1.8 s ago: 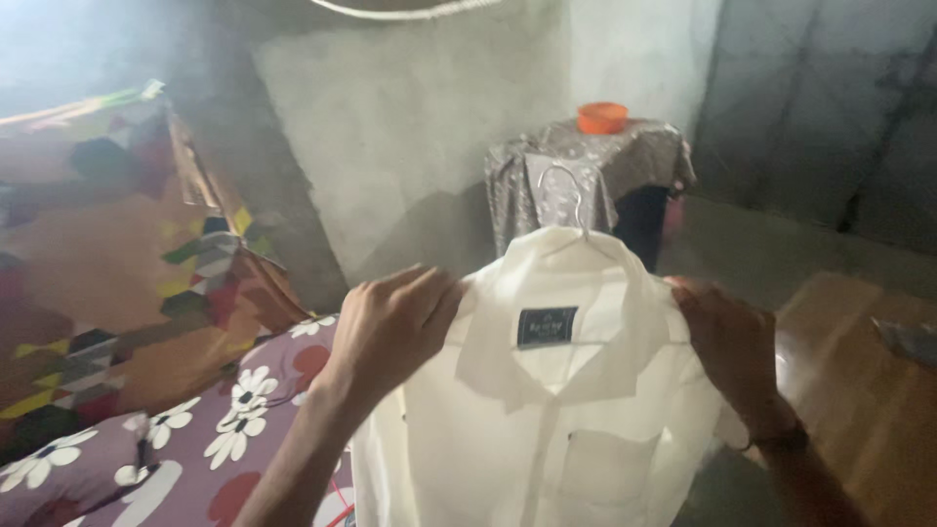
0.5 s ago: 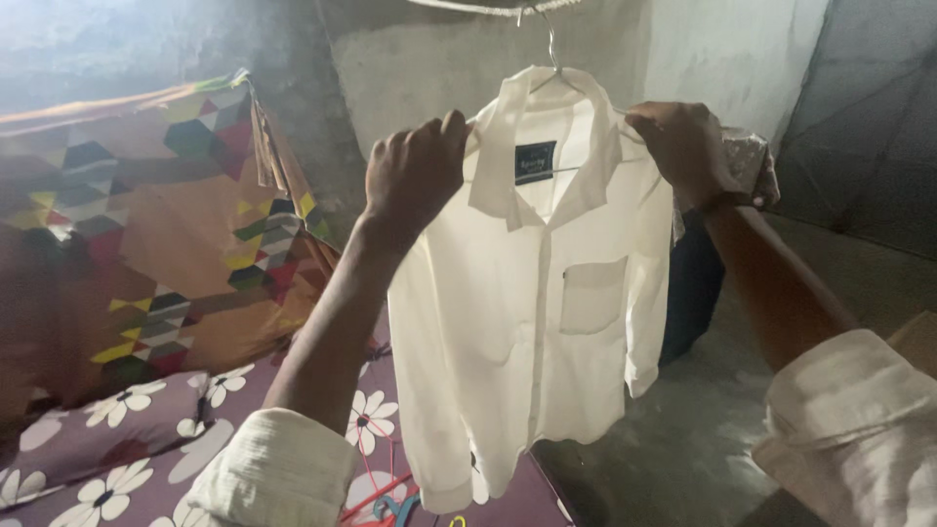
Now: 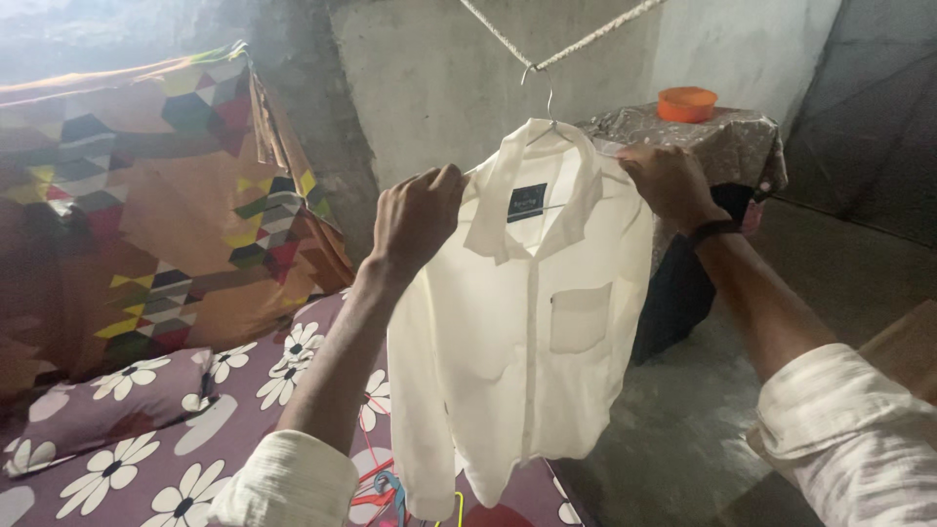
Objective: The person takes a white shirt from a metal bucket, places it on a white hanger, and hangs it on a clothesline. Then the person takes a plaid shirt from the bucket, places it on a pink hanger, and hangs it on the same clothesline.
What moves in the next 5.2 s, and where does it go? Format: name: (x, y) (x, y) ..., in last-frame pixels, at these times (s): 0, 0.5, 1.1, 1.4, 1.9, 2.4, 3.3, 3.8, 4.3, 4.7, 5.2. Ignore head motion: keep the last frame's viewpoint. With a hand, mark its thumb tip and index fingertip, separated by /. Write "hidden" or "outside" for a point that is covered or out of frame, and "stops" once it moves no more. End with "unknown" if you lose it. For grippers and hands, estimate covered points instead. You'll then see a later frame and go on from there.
white shirt: (524, 315) (515, 304) (525, 285) (539, 298) stops
white wire hanger: (552, 132) (542, 127) (557, 115) (567, 120) (567, 120) hidden hidden hidden hidden hidden hidden
left hand: (463, 178)/(451, 186) (415, 233)/(397, 192) (409, 244)/(397, 184) (421, 270)/(457, 210) (551, 411)/(518, 334) (602, 508)/(561, 419) outside/(468, 519) outside/(383, 497) outside/(359, 499) outside outside
right hand: (620, 158)/(623, 161) (629, 166)/(619, 162) (648, 175)/(661, 143) (629, 236)/(653, 199) (584, 404)/(611, 330) (611, 502)/(626, 415) outside/(532, 509) outside/(415, 486) outside/(385, 492) outside/(388, 524) outside

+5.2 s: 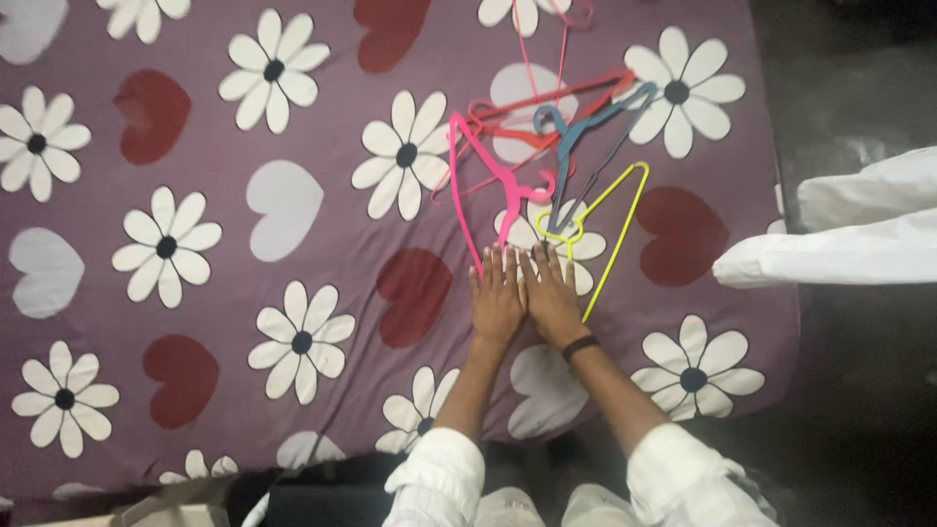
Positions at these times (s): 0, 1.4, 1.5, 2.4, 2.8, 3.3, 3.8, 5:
pink plastic hanger: (492, 187) (503, 211) (504, 221) (642, 360) (709, 526) outside outside outside
left hand: (523, 281)/(507, 250) (509, 309)/(496, 278) (510, 316)/(498, 284) (604, 382)/(653, 356) (688, 513)/(755, 506) outside outside outside
right hand: (523, 282)/(525, 252) (500, 277)/(501, 272) (505, 287)/(505, 282) (705, 439)/(714, 401) outside outside outside outside

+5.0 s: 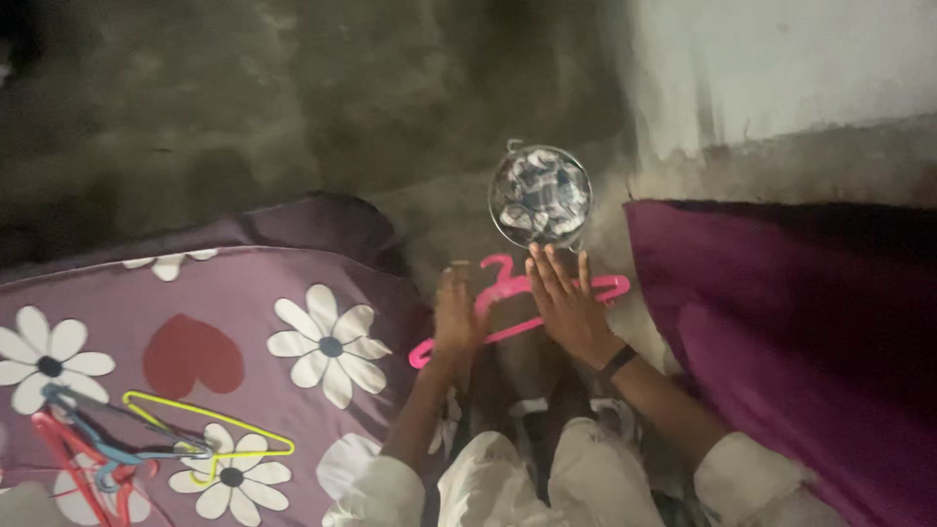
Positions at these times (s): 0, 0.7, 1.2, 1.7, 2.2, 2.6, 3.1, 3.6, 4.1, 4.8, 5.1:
pink plastic hanger: (512, 303) (500, 256) (470, 240) (472, 238) (494, 237) (520, 249) (511, 285) (481, 350) (524, 350) (560, 361) (596, 356)
plaid shirt: (540, 195) (540, 195) (540, 195) (546, 197) (538, 199) (531, 220) (539, 267) (619, 331) (647, 323) (641, 387) (643, 400)
left hand: (496, 299)/(465, 271) (464, 277)/(463, 272) (464, 277)/(466, 278) (476, 273)/(475, 277) (493, 279)/(488, 282) (502, 286)/(497, 288) (480, 302)/(487, 303) (436, 370)/(429, 359) (492, 369)/(456, 367) (576, 370)/(548, 348) (609, 365)/(584, 328)
right hand: (543, 295)/(533, 259) (556, 255)/(561, 220) (546, 247)/(538, 222) (527, 228)/(525, 220) (536, 238)/(538, 234) (554, 245)/(557, 235) (587, 255)/(590, 236) (706, 258)/(713, 230) (755, 238)/(770, 213) (673, 310)/(670, 277) (691, 325)/(679, 292)

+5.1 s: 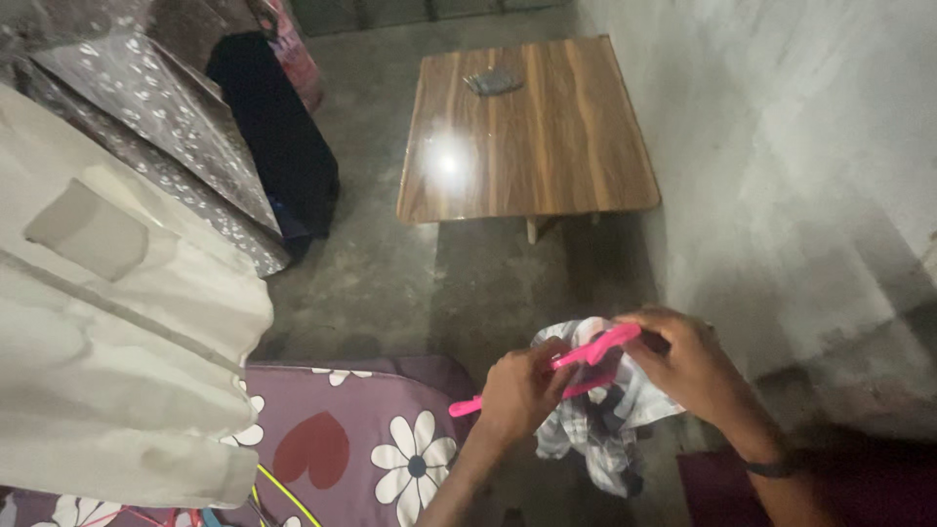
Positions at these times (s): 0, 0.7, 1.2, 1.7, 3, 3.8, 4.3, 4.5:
pink plastic hanger: (571, 366) (576, 359) (617, 320) (645, 315) (616, 312) (768, 293) (748, 286) (726, 288)
plaid shirt: (603, 403) (625, 409) (628, 392) (599, 387) (574, 368) (601, 331) (634, 352) (626, 369)
left hand: (577, 367)/(567, 355) (566, 368)/(553, 339) (547, 368)/(518, 339) (490, 297)/(492, 308) (627, 422)/(627, 404) (446, 307)/(444, 289) (529, 334)/(524, 274) (574, 304)/(581, 278)
right hand: (621, 342)/(615, 327) (619, 364)/(605, 338) (656, 328)/(647, 306) (697, 316)/(685, 302) (615, 314)/(618, 289) (776, 286)/(783, 281) (769, 281)/(779, 276) (752, 285)/(752, 268)

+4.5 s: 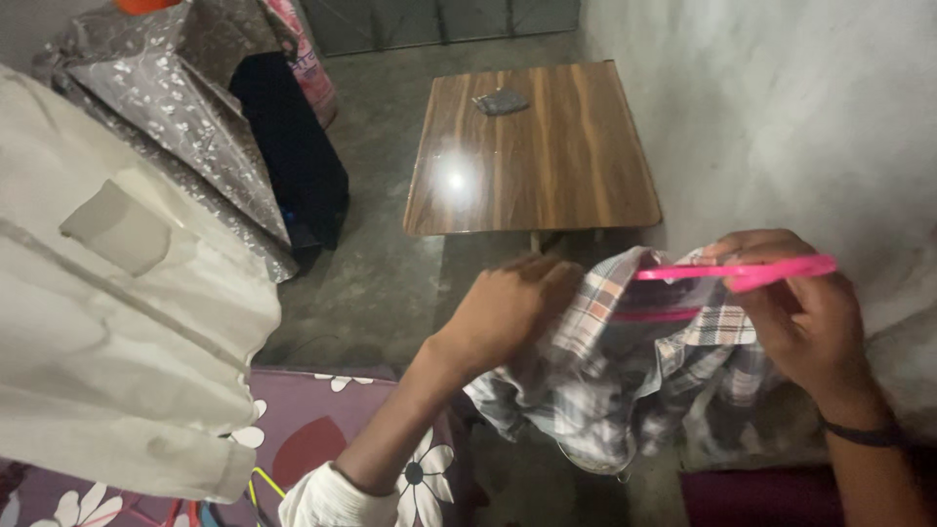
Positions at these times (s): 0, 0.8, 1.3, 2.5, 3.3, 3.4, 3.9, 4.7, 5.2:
pink plastic hanger: (703, 281) (588, 280) (593, 284) (560, 270) (511, 234) (514, 232) (492, 249) (498, 249) (486, 243)
plaid shirt: (615, 363) (571, 353) (563, 357) (546, 358) (509, 332) (509, 335) (513, 341) stops
left hand: (562, 299)/(569, 275) (481, 298)/(481, 281) (483, 311)/(486, 292) (448, 302)/(449, 290) (403, 283)/(404, 266) (405, 282)/(407, 267) (392, 284)/(395, 267) (387, 289)/(389, 269) (375, 279)/(378, 263)
right hand: (728, 278)/(728, 263) (719, 295)/(707, 278) (665, 271)/(643, 268) (707, 264)/(712, 244) (631, 297)/(657, 279) (636, 292)/(657, 271) (684, 250)/(667, 239) (696, 278)/(684, 258) (729, 267)/(717, 256)

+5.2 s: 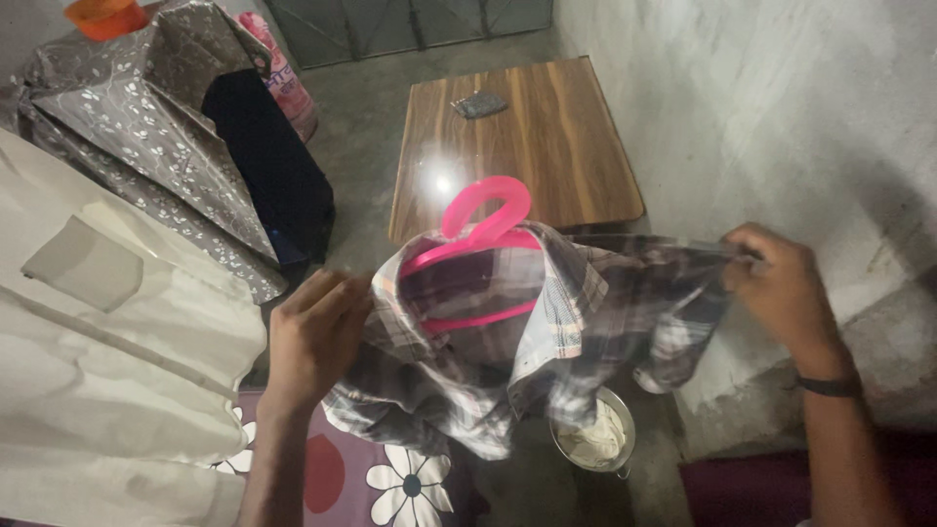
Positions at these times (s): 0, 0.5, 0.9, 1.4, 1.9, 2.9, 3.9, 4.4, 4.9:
pink plastic hanger: (476, 256) (475, 255) (479, 259) (476, 258) (471, 255) (439, 258) (437, 254) (468, 233) (544, 222)
plaid shirt: (512, 351) (514, 345) (498, 348) (496, 344) (488, 348) (475, 340) (495, 341) (489, 330) (502, 332)
left hand: (367, 297)/(369, 281) (364, 292)/(368, 275) (369, 295)/(372, 276) (364, 298)/(368, 276) (359, 295)/(359, 274) (323, 302)/(326, 283) (325, 301)/(326, 279) (348, 282)/(352, 265) (418, 272)/(419, 255)
right hand: (728, 267)/(715, 257) (714, 295)/(712, 264) (648, 284)/(662, 258) (647, 264)/(650, 246) (632, 301)/(640, 303) (660, 250)/(646, 227) (695, 248)/(689, 242) (671, 247)/(657, 217) (622, 286)/(583, 270)

